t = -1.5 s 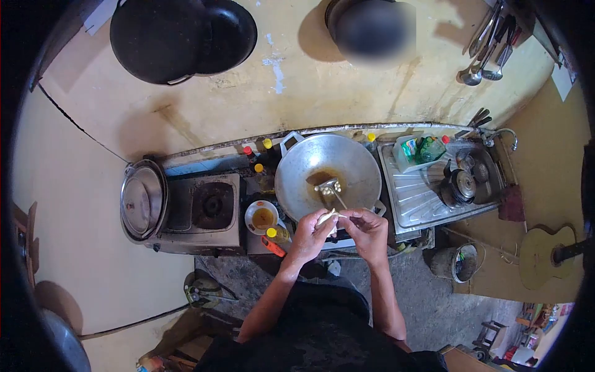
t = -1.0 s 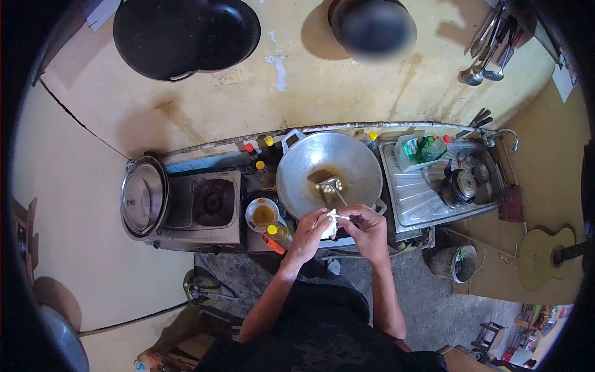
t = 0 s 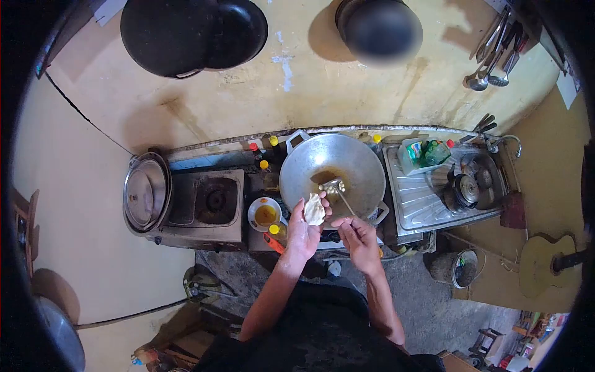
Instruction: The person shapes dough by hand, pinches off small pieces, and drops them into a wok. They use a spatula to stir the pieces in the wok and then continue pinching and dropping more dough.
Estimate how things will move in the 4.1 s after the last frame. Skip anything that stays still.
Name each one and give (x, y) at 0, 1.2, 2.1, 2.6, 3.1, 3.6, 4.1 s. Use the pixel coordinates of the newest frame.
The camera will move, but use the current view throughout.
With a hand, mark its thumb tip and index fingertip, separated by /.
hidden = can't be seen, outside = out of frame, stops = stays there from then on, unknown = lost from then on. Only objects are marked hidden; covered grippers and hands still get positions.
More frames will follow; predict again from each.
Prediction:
large lump of pale dough: (314, 210) (313, 206) (308, 202) (307, 201) (309, 202) (307, 186) (333, 220)
small dough piece: hidden (330, 230) hidden hidden (315, 226) (328, 212) hidden
left hand: (299, 198)/(321, 196) (291, 196)/(314, 191) (283, 195)/(307, 185) (281, 195)/(305, 184) (285, 197)/(310, 188) (287, 182)/(306, 174) (328, 200)/(340, 192)
right hand: (343, 224)/(333, 224) (323, 236)/(325, 231) (320, 247)/(318, 223) (311, 252)/(309, 224) (317, 246)/(318, 218) (344, 229)/(353, 211) (350, 222)/(350, 208)

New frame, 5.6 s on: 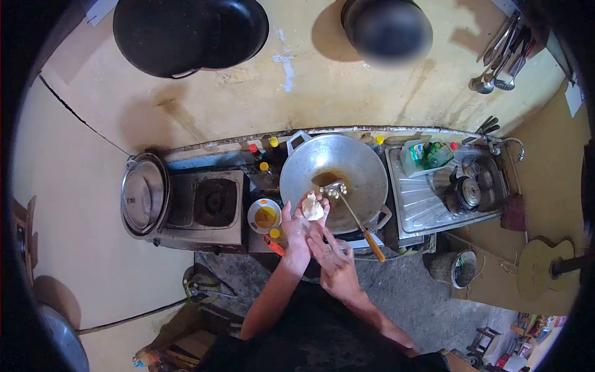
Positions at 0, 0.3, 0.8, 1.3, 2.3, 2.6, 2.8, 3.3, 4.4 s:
large lump of pale dough: (312, 208) (312, 207) (309, 207) (309, 209) (314, 211) (317, 210) (316, 210) (315, 210) (331, 233)
left hand: (286, 200)/(310, 192) (286, 199)/(310, 192) (282, 202)/(308, 194) (283, 202)/(307, 195) (290, 205)/(313, 197) (292, 204)/(314, 196) (291, 204)/(314, 196) (289, 206)/(313, 198) (328, 214)/(336, 215)
right hand: (327, 265)/(311, 240) (325, 263)/(312, 237) (330, 259)/(323, 227) (320, 267)/(306, 237) (333, 260)/(320, 233) (325, 248)/(323, 233) (327, 251)/(323, 237) (326, 256)/(314, 232) (345, 235)/(346, 218)

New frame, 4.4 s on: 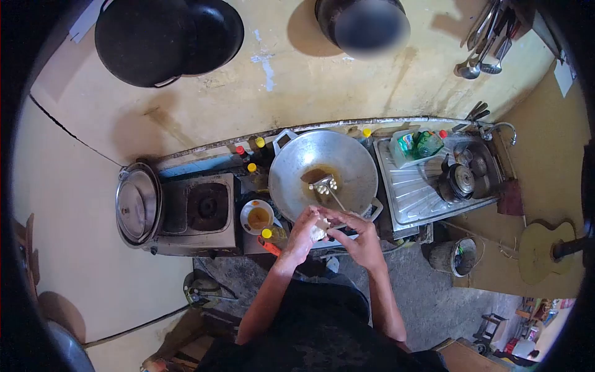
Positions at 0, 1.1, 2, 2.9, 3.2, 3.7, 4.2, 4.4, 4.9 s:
large lump of pale dough: (319, 230) (304, 213) (294, 210) (288, 208) (294, 210) (287, 210) (288, 211) (288, 197) (314, 220)
small dough piece: hidden (319, 234) (305, 238) hidden hidden hidden hidden (313, 215) hidden
left hand: (314, 211)/(323, 211) (285, 201)/(303, 199) (269, 203)/(293, 197) (262, 203)/(281, 197) (266, 205)/(288, 198) (260, 206)/(283, 198) (261, 206)/(282, 199) (265, 195)/(282, 187) (311, 217)/(323, 204)
right hand: (332, 231)/(332, 213) (329, 240)/(321, 229) (317, 259)/(306, 225) (302, 265)/(291, 237) (299, 263)/(287, 230) (312, 262)/(298, 229) (308, 268)/(288, 239) (332, 240)/(328, 209) (327, 231)/(328, 211)

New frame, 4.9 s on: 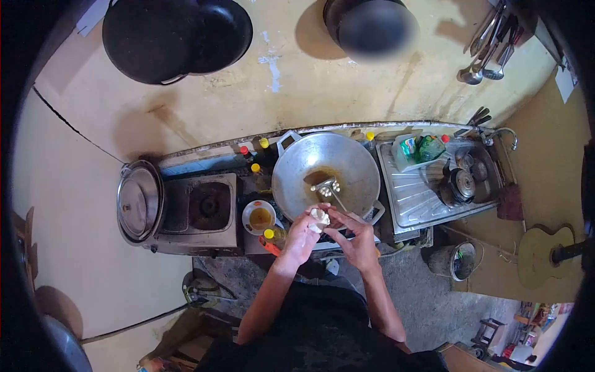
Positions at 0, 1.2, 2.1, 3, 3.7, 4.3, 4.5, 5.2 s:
large lump of pale dough: (318, 220) (295, 208) (288, 208) (290, 208) (297, 206) (301, 207) (305, 209) (304, 212)
small dough piece: hidden (301, 247) hidden hidden (299, 234) hidden hidden hidden
left hand: (315, 217)/(327, 205) (276, 203)/(296, 195) (263, 209)/(285, 196) (265, 206)/(289, 194) (269, 203)/(298, 193) (264, 202)/(303, 193) (266, 201)/(306, 194) (262, 205)/(303, 197)
right hand: (331, 231)/(333, 212) (309, 256)/(300, 242) (311, 271)/(299, 240) (313, 268)/(297, 236) (314, 258)/(302, 227) (314, 257)/(298, 226) (310, 261)/(294, 230) (308, 261)/(288, 234)

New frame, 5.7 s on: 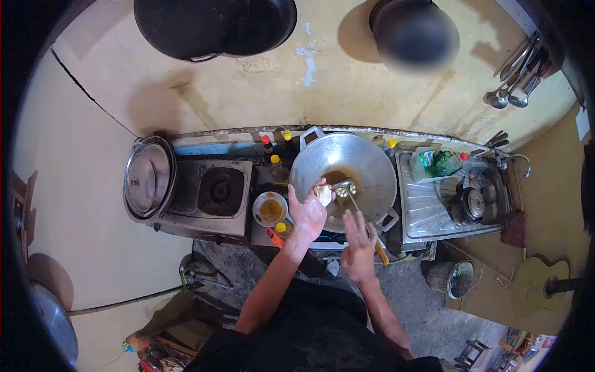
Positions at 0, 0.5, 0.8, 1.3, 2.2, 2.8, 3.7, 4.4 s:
large lump of pale dough: (324, 194) (338, 220) (339, 227) (343, 228) (312, 212) (327, 198) (318, 196) (339, 189)
small dough piece: hidden hidden hidden hidden (376, 219) (350, 220) (311, 221) hidden
left hand: (286, 184)/(324, 179) (332, 206)/(350, 207) (344, 225)/(353, 214) (346, 222)/(349, 220) (309, 203)/(316, 205) (303, 190)/(329, 186) (290, 183)/(323, 182) (305, 186)/(336, 174)
right hand: (351, 249)/(346, 216) (367, 231)/(368, 213) (348, 234)/(349, 221) (351, 233)/(352, 220) (377, 224)/(377, 217) (335, 248)/(328, 223) (323, 244)/(318, 213) (356, 236)/(346, 213)

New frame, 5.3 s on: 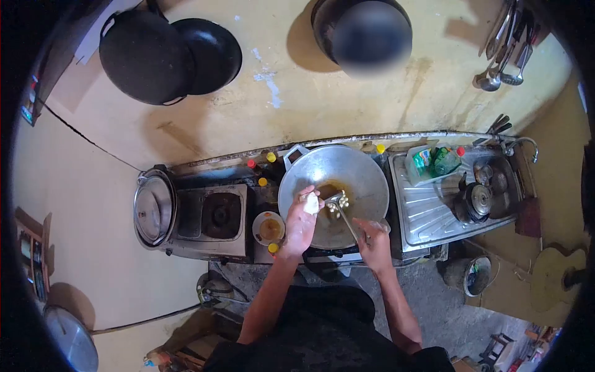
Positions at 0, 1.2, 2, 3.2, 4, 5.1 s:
large lump of pale dough: (311, 203) (332, 223) (318, 200) (327, 202) (316, 202) (349, 231)
small dough piece: hidden (370, 220) hidden hidden (324, 232) hidden
left hand: (304, 201)/(311, 187) (331, 219)/(337, 218) (291, 200)/(322, 188) (290, 206)/(327, 192) (280, 205)/(316, 191) (347, 226)/(347, 225)
right hand: (362, 236)/(356, 222) (370, 218)/(368, 212) (339, 260)/(323, 236) (334, 255)/(318, 230) (349, 253)/(329, 232) (369, 225)/(367, 220)

